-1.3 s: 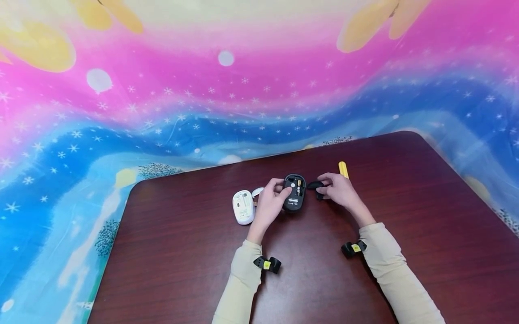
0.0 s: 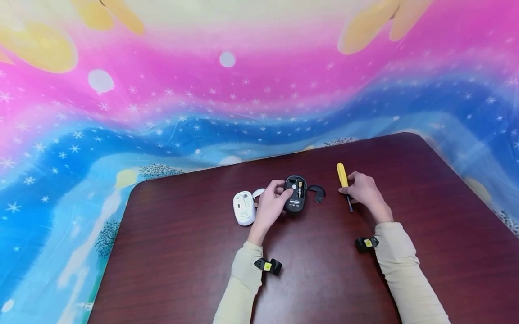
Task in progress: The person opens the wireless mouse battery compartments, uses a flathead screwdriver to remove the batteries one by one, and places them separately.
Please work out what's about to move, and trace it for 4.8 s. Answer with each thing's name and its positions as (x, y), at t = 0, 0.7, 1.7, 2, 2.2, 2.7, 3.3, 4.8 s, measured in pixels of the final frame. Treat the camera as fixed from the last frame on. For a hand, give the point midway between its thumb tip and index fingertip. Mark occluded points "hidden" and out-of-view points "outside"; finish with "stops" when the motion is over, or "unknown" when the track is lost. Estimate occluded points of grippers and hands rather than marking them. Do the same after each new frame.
yellow-handled screwdriver: (345, 185) (342, 169) (330, 162) (326, 164) (324, 165) (321, 166) (311, 171) (330, 160)
right hand: (348, 186) (345, 170) (325, 162) (321, 164) (320, 165) (316, 166) (307, 175) (331, 161)

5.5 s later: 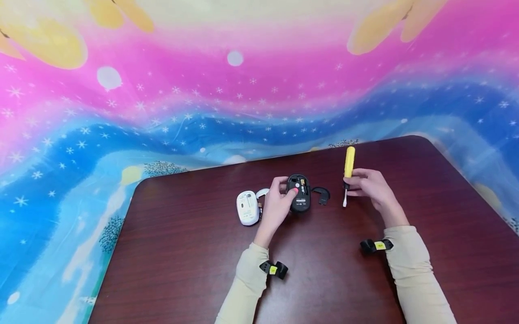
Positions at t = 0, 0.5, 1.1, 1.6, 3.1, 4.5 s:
yellow-handled screwdriver: (348, 176) (350, 187) stops
right hand: (348, 177) (353, 188) (354, 190) (342, 174) (308, 188) (307, 184)

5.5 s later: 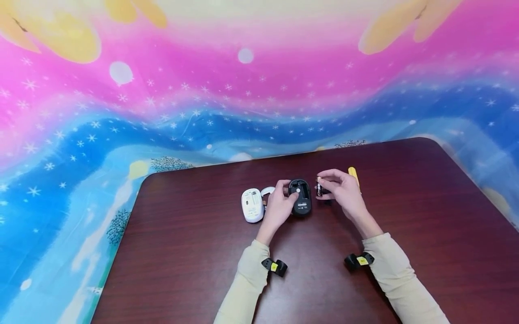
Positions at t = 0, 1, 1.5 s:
black and gold battery: (319, 189) (320, 203) (320, 203)
right hand: (321, 178) (321, 196) (321, 196)

